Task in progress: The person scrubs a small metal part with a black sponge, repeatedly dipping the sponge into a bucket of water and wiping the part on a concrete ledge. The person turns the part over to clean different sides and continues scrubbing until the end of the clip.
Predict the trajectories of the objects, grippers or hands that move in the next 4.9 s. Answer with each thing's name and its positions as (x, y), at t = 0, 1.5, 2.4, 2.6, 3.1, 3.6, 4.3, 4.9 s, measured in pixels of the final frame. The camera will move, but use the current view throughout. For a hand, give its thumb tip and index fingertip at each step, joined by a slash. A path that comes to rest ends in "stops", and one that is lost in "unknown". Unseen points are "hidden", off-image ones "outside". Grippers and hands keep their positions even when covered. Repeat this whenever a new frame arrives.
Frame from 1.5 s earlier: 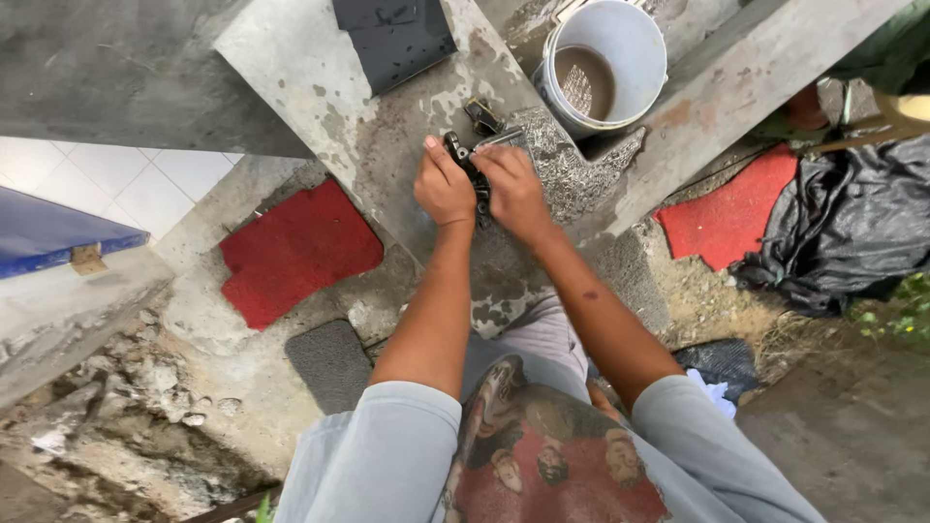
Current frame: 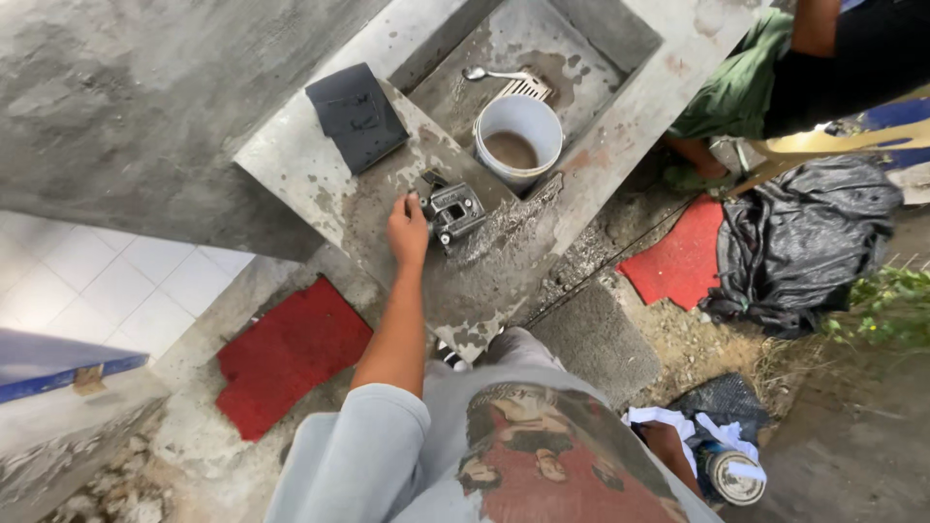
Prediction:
small metal engine part: (453, 212) (449, 241) (455, 226) (459, 235) (462, 226) stops
small black scrubbing sponge: hidden hidden (451, 180) (465, 205) (526, 155) (504, 183) (444, 178) (446, 182)
left hand: (414, 188)/(410, 190) (420, 263)/(413, 257) (444, 206)/(433, 190) (463, 221)/(441, 182) (486, 239)/(439, 187) (484, 239)/(437, 206) (456, 204)/(434, 203) (453, 198)/(426, 202)
right hand: (621, 437)/(620, 426) (485, 174)/(478, 174) (448, 180)/(439, 181) (465, 207)/(456, 201) (513, 154)/(505, 138) (487, 166)/(483, 173) (441, 180)/(426, 181) (452, 177)/(435, 179)

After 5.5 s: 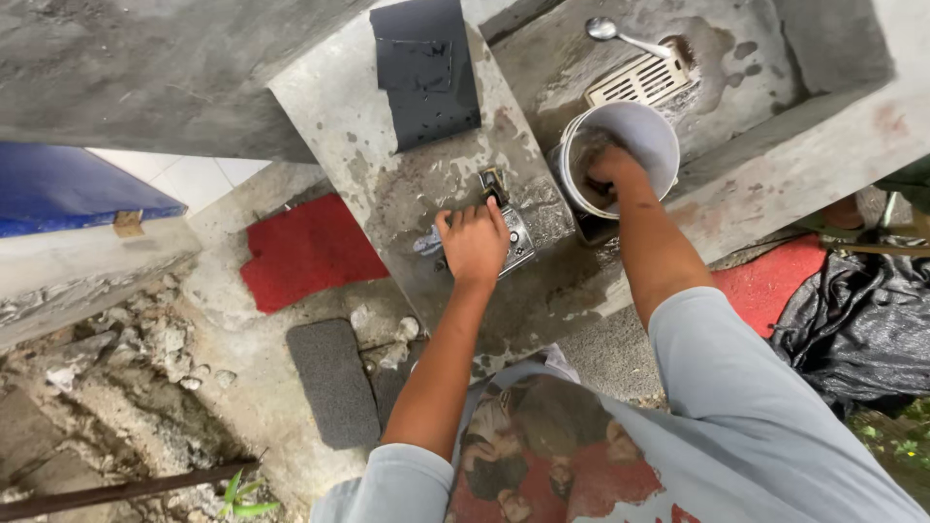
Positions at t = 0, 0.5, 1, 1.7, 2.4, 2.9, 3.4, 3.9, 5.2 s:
small metal engine part: (510, 240) (512, 246) (495, 246) (493, 238) (491, 248) (491, 251) (503, 249) (501, 242) (498, 256)
small black scrubbing sponge: (599, 182) (601, 171) (504, 244) (608, 267) (637, 238) (615, 174) (601, 186) (569, 181) (521, 225)
left hand: (491, 203)/(485, 223) (501, 202)/(492, 200) (509, 267)/(496, 224) (501, 269)/(471, 231) (496, 260)/(493, 231) (502, 251)/(507, 225) (494, 211)/(477, 241) (498, 202)/(497, 215) (507, 201)/(507, 206)
right hand: (584, 165)/(575, 160) (596, 170)/(580, 158) (510, 249)/(489, 245) (609, 269)/(595, 250) (636, 236)/(625, 220) (621, 170)/(607, 155) (581, 184)/(568, 180) (573, 179)/(557, 170) (525, 262)/(524, 215)

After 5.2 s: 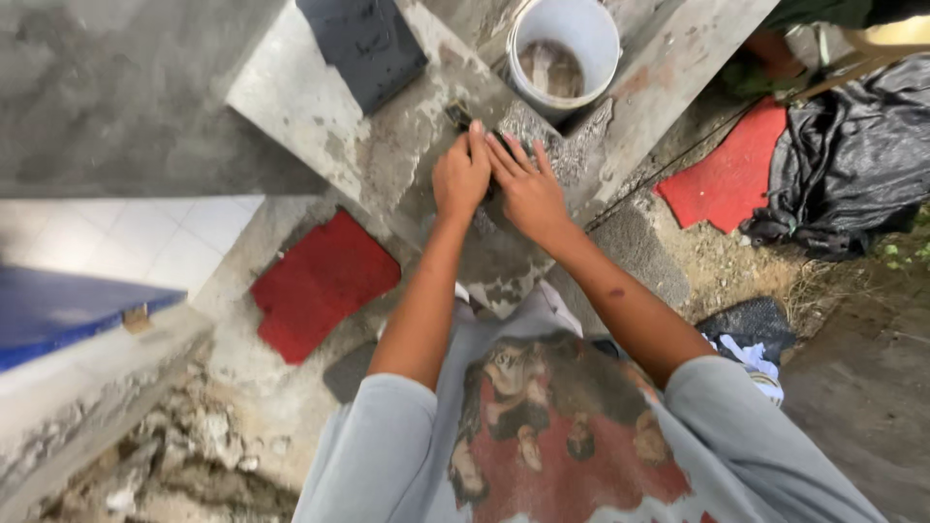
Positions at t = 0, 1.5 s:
right hand: (515, 181)/(497, 135) (536, 187)/(503, 140)

